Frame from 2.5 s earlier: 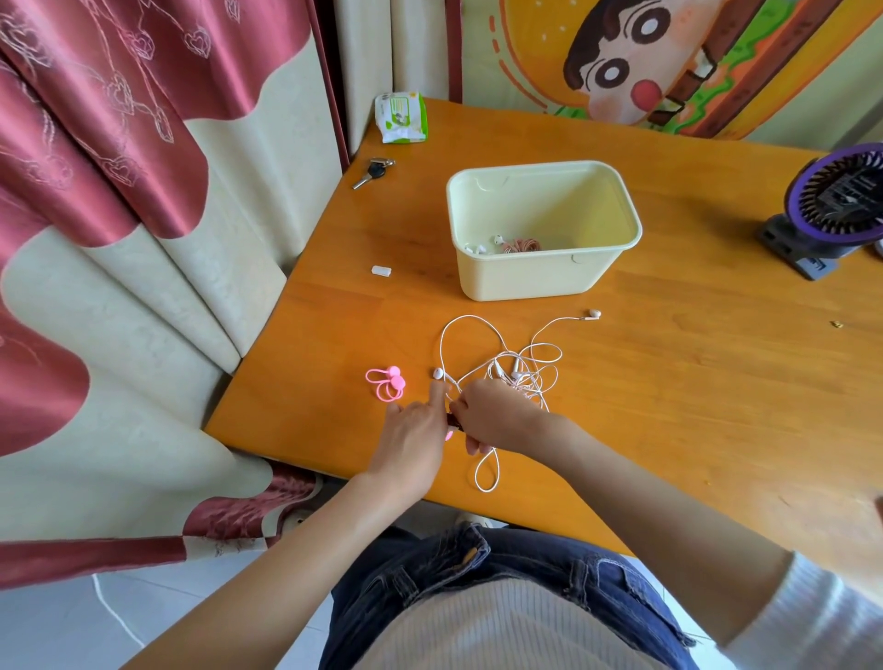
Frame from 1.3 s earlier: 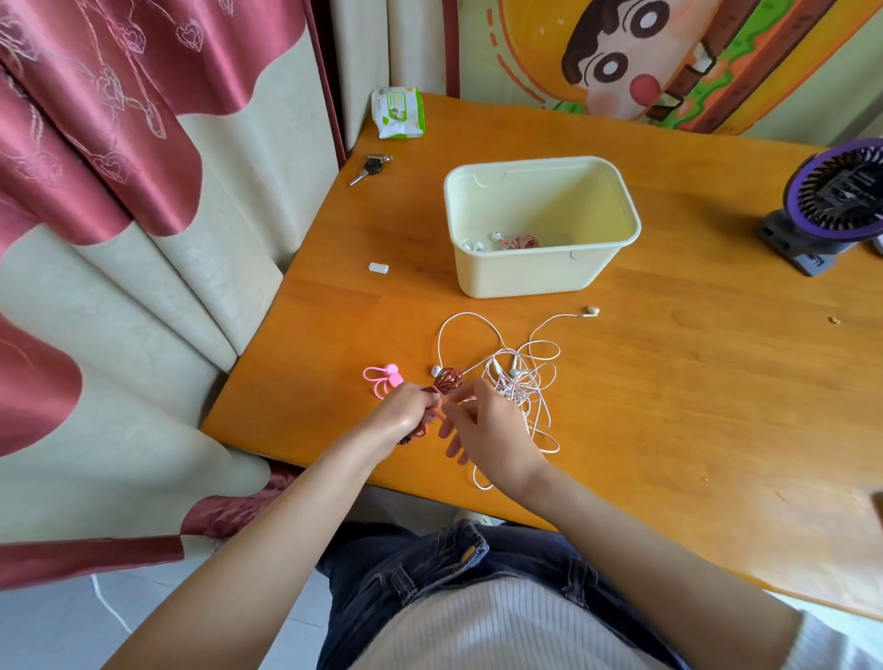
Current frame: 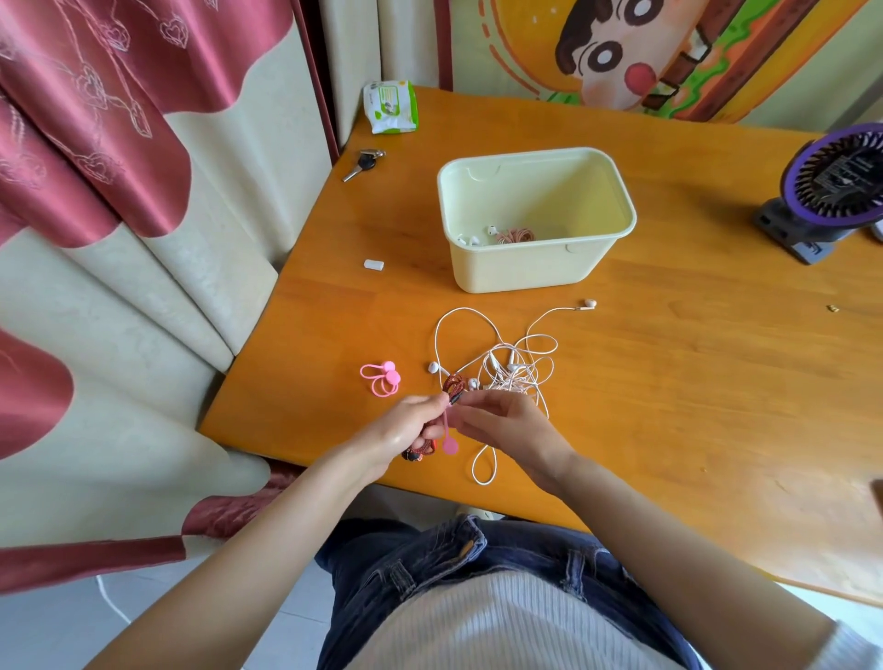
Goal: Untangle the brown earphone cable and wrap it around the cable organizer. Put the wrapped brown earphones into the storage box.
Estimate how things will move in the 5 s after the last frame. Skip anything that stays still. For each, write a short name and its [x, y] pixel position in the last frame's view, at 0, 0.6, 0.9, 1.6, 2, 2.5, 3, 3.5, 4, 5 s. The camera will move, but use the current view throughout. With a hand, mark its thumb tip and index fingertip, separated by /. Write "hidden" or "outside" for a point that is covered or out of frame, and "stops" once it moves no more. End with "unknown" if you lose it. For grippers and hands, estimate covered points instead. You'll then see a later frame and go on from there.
brown earphones: [436, 414] [439, 406] [438, 404] [426, 435] [441, 433] [453, 400] [457, 400] [459, 397] [453, 403] [460, 361]
pink cable organizer: [448, 431] [450, 391] [448, 393] [443, 399] [447, 379] [448, 374] [442, 375] [435, 386] [438, 395] [457, 345]
left hand: [449, 391]/[452, 425] [445, 376]/[474, 391] [455, 379]/[457, 401] [445, 408]/[439, 411] [459, 395]/[454, 405] [450, 371]/[456, 371] [443, 378]/[464, 386] [439, 381]/[453, 390] [462, 400]/[454, 406] [472, 355]/[465, 351]
right hand: [454, 411]/[452, 408] [456, 409]/[459, 396] [451, 408]/[441, 407] [437, 394]/[436, 392] [446, 377]/[445, 377] [454, 365]/[436, 367] [446, 374]/[446, 371] [434, 402]/[434, 384] [462, 398]/[459, 412] [477, 354]/[465, 354]

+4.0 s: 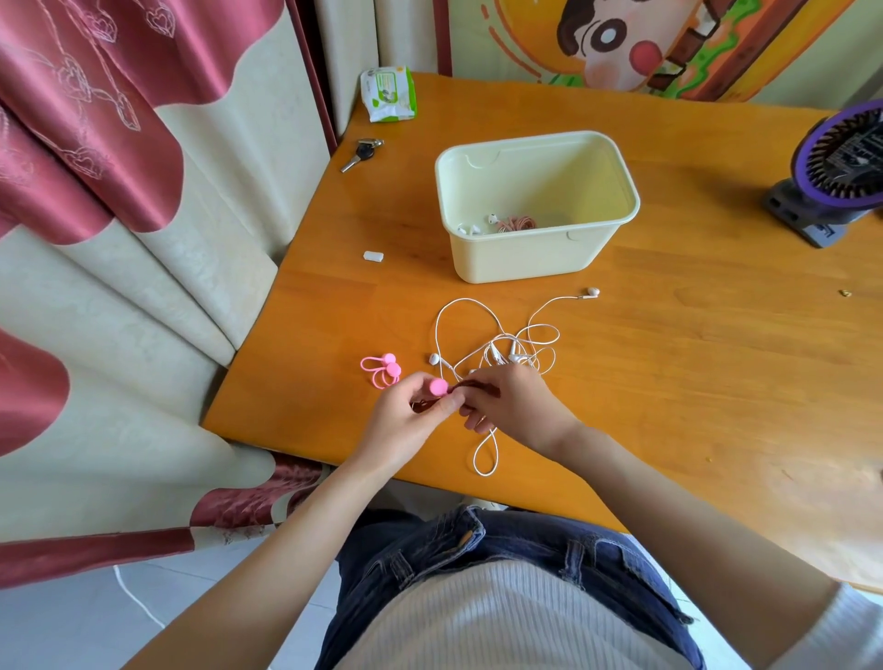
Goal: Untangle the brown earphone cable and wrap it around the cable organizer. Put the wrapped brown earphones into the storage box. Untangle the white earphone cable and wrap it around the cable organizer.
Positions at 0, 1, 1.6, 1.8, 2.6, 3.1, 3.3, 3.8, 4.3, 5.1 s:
brown earphones: [453, 395] [460, 354] [509, 193] [500, 218] [487, 229] stops
pink cable organizer: [437, 387] [456, 338] [512, 178] [500, 202] [493, 239] stops
pinkish-white earphones: [510, 367] [510, 367] [510, 367] [510, 367] [510, 367] [507, 374] [518, 378] [501, 383] [484, 378] [474, 367]
left hand: [461, 392]/[453, 398] [471, 346]/[464, 342] [460, 237]/[459, 225] [454, 238]/[454, 234] [444, 309]/[454, 303] [459, 398]/[459, 404] [448, 401]/[450, 409] [449, 402]/[442, 402] [445, 401]/[446, 400] [450, 377]/[460, 365]
right hand: [462, 390]/[458, 404] [476, 346]/[464, 345] [533, 186]/[534, 208] [528, 199]/[536, 205] [475, 295]/[471, 288] [538, 389]/[534, 374] [570, 366]/[565, 341] [563, 372]/[525, 331] [517, 403]/[492, 401] [487, 389]/[487, 389]

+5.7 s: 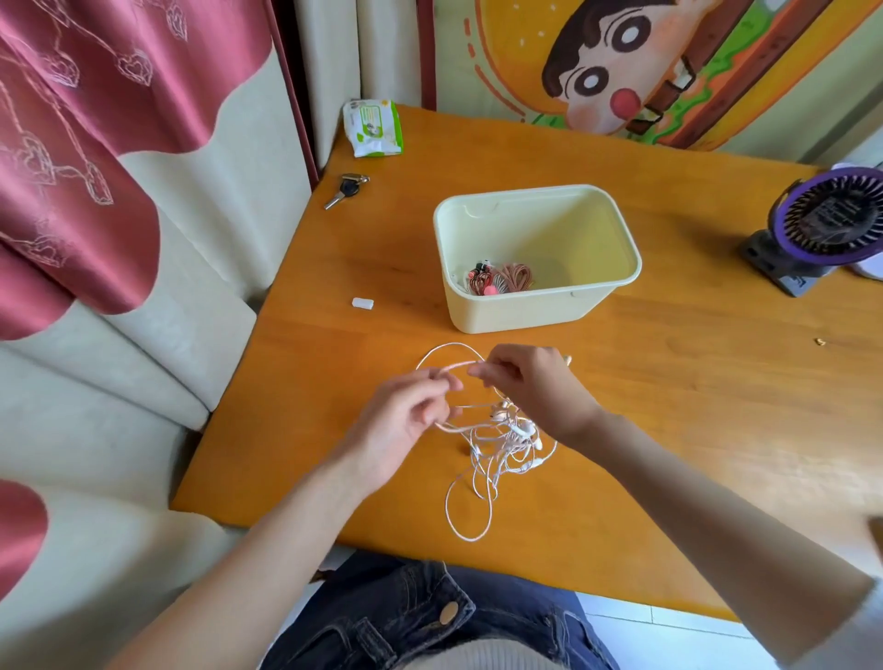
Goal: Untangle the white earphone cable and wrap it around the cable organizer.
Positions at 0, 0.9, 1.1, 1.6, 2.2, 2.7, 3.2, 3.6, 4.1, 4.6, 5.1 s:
pinkish-white earphones: [486, 419] [468, 378] [467, 386] [444, 350] [425, 348] [474, 348] [453, 393] [436, 392] [435, 340] [440, 348] [467, 368]
left hand: [452, 383]/[460, 392] [350, 307]/[341, 331] [358, 318]/[354, 339] [433, 287]/[448, 295] [371, 307]/[381, 294] [423, 361]/[426, 389] [367, 318]/[375, 342] [337, 336]/[354, 351] [441, 266]/[472, 270] [365, 293]/[383, 269] [477, 389]/[466, 376]
right hand: [470, 366]/[490, 388] [532, 318]/[537, 352] [551, 315]/[549, 346] [440, 339]/[419, 363] [436, 354]/[422, 370] [509, 302]/[492, 319] [532, 298]/[515, 317] [538, 318]/[521, 347] [397, 382]/[390, 373] [461, 371]/[451, 388] [480, 307]/[462, 332]

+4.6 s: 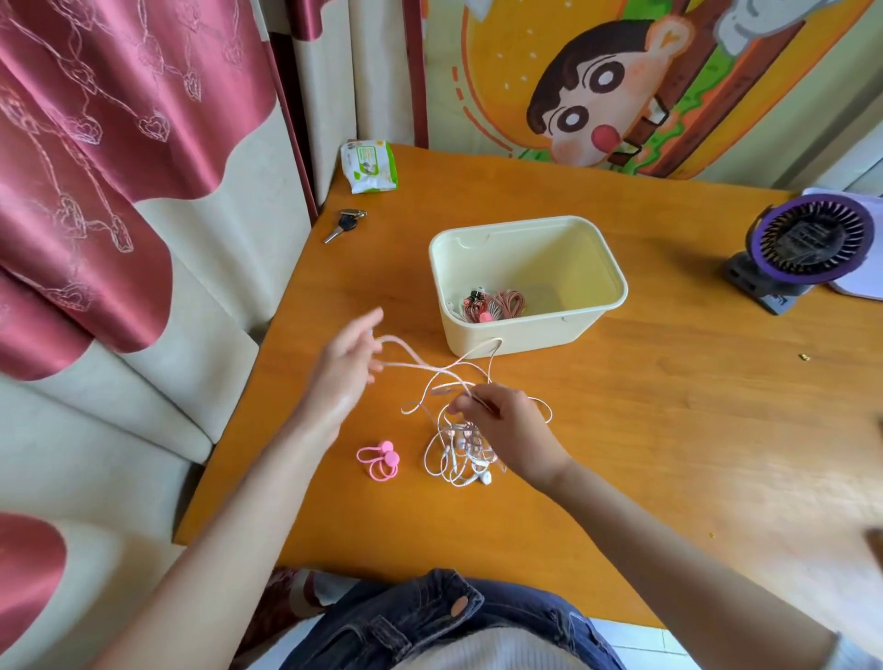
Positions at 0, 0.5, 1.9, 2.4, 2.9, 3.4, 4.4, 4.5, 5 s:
pinkish-white earphones: [439, 376] [465, 393] [449, 390] [483, 394] [449, 427] [451, 454] [430, 409] [432, 401] [474, 418]
left hand: [366, 325]/[382, 302] [475, 414]/[465, 402] [396, 382]/[406, 367] [478, 414]/[499, 434] [443, 419]/[457, 449] [469, 418]/[469, 440] [377, 403]/[401, 413] [374, 408]/[396, 417] [403, 410]/[411, 379]
right hand: [459, 396]/[451, 414] [475, 335]/[459, 360] [477, 373]/[463, 394] [495, 312]/[486, 332] [497, 367]/[512, 359] [462, 408]/[443, 406] [516, 364]/[506, 387] [524, 356]/[513, 380] [507, 344]/[492, 369]

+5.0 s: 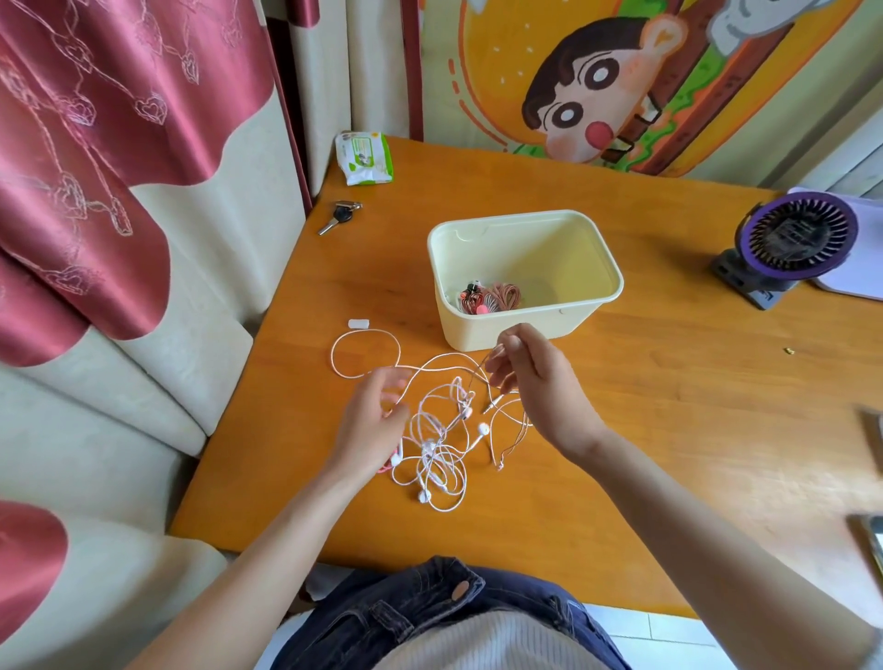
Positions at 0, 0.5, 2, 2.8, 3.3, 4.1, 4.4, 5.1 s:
pinkish-white earphones: [476, 407] [477, 388] [454, 420] [459, 397] [441, 406] [458, 410] [448, 399] [428, 388]
left hand: [403, 401]/[411, 370] [451, 414]/[457, 417] [464, 426]/[450, 415] [460, 414]/[437, 412] [423, 386]/[426, 401] [462, 401]/[480, 415] [418, 397]/[434, 421] [393, 373]/[418, 374]
right hand: [509, 334]/[495, 359] [523, 318]/[498, 341] [454, 393]/[465, 419] [468, 370]/[476, 410] [451, 389]/[471, 429] [464, 401]/[457, 407] [503, 396]/[491, 414] [486, 402]/[485, 425]

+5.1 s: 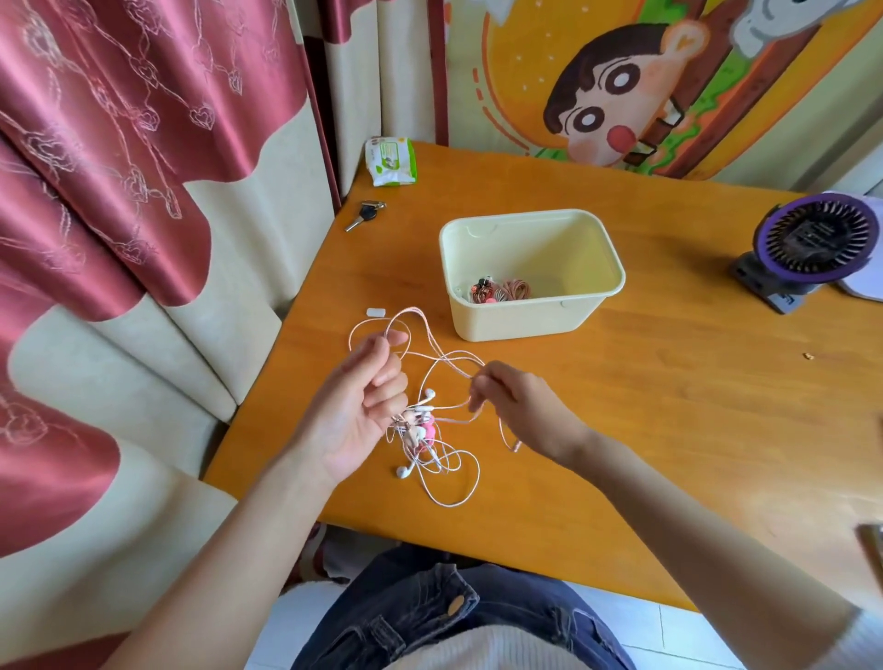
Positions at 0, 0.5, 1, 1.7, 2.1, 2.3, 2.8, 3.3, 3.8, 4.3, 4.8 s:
pinkish-white earphones: [421, 359] [418, 397] [429, 453] [472, 456] [446, 444] [439, 441] [487, 477] [480, 460] [447, 441] [489, 490] [453, 449]
left hand: [387, 341]/[408, 342] [380, 384]/[382, 381] [398, 392]/[421, 403] [469, 434]/[495, 432] [412, 400]/[437, 378] [402, 395]/[428, 375] [493, 450]/[512, 472] [456, 413]/[493, 399] [416, 395]/[446, 382] [490, 466]/[485, 515] [434, 412]/[452, 373]
right hand: [477, 378]/[473, 398] [499, 408]/[498, 429] [491, 480]/[484, 488] [499, 412]/[497, 435] [492, 443]/[479, 462] [493, 454]/[477, 468] [500, 467]/[500, 480] [509, 420]/[510, 449] [495, 475]/[484, 495] [506, 466]/[513, 475] [498, 456]/[488, 478]

